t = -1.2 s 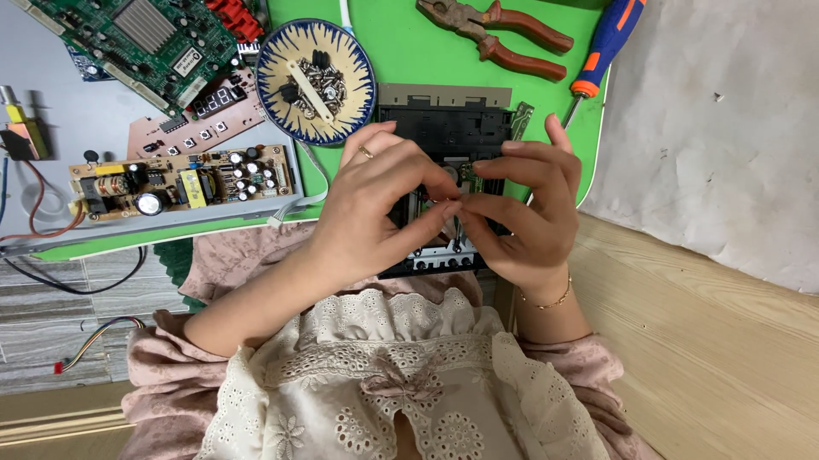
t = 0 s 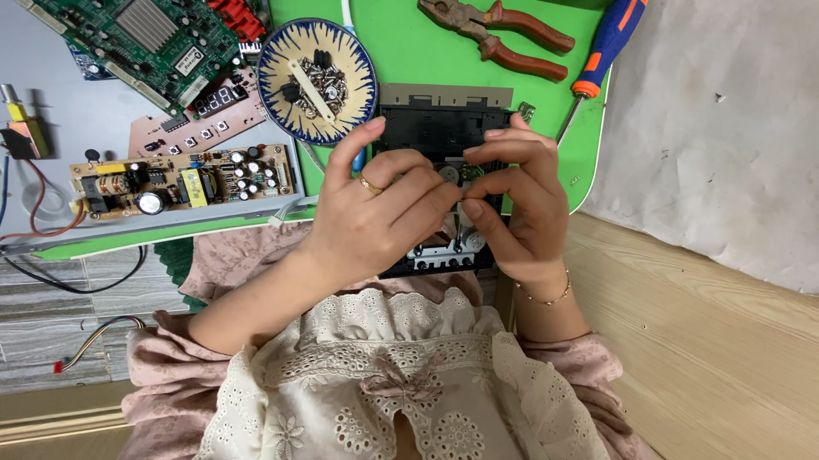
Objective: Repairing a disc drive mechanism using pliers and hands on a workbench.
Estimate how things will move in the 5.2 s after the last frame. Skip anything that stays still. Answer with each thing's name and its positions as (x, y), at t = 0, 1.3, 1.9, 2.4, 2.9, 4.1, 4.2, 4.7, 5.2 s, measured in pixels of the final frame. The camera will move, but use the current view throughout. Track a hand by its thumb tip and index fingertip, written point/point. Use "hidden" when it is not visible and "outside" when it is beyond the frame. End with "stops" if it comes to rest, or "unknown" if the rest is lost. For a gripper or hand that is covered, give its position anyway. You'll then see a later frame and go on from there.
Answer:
left hand: (449, 200)/(455, 182) (440, 199)/(437, 200) (446, 199)/(434, 210) (444, 198)/(443, 195) (446, 198)/(438, 205) (449, 201)/(449, 191) (451, 197)/(455, 190) (451, 197)/(460, 180) (453, 201)/(461, 194)
right hand: (460, 204)/(468, 203) (454, 199)/(467, 199) (460, 191)/(465, 194) (462, 187)/(469, 195) (461, 186)/(467, 191) (463, 201)/(470, 200) stops

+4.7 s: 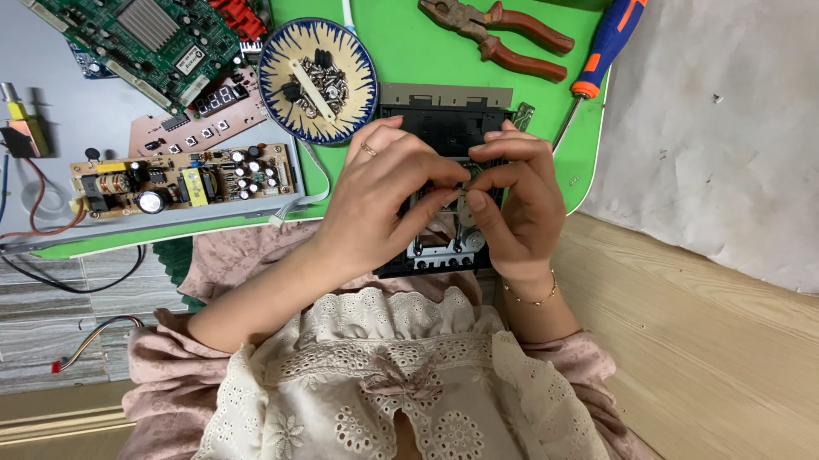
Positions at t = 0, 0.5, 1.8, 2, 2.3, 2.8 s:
left hand: (451, 195)/(460, 179) (453, 200)/(461, 192) (452, 207)/(441, 203) (450, 205)/(444, 200) (448, 197)/(453, 190) (443, 182)/(455, 179)

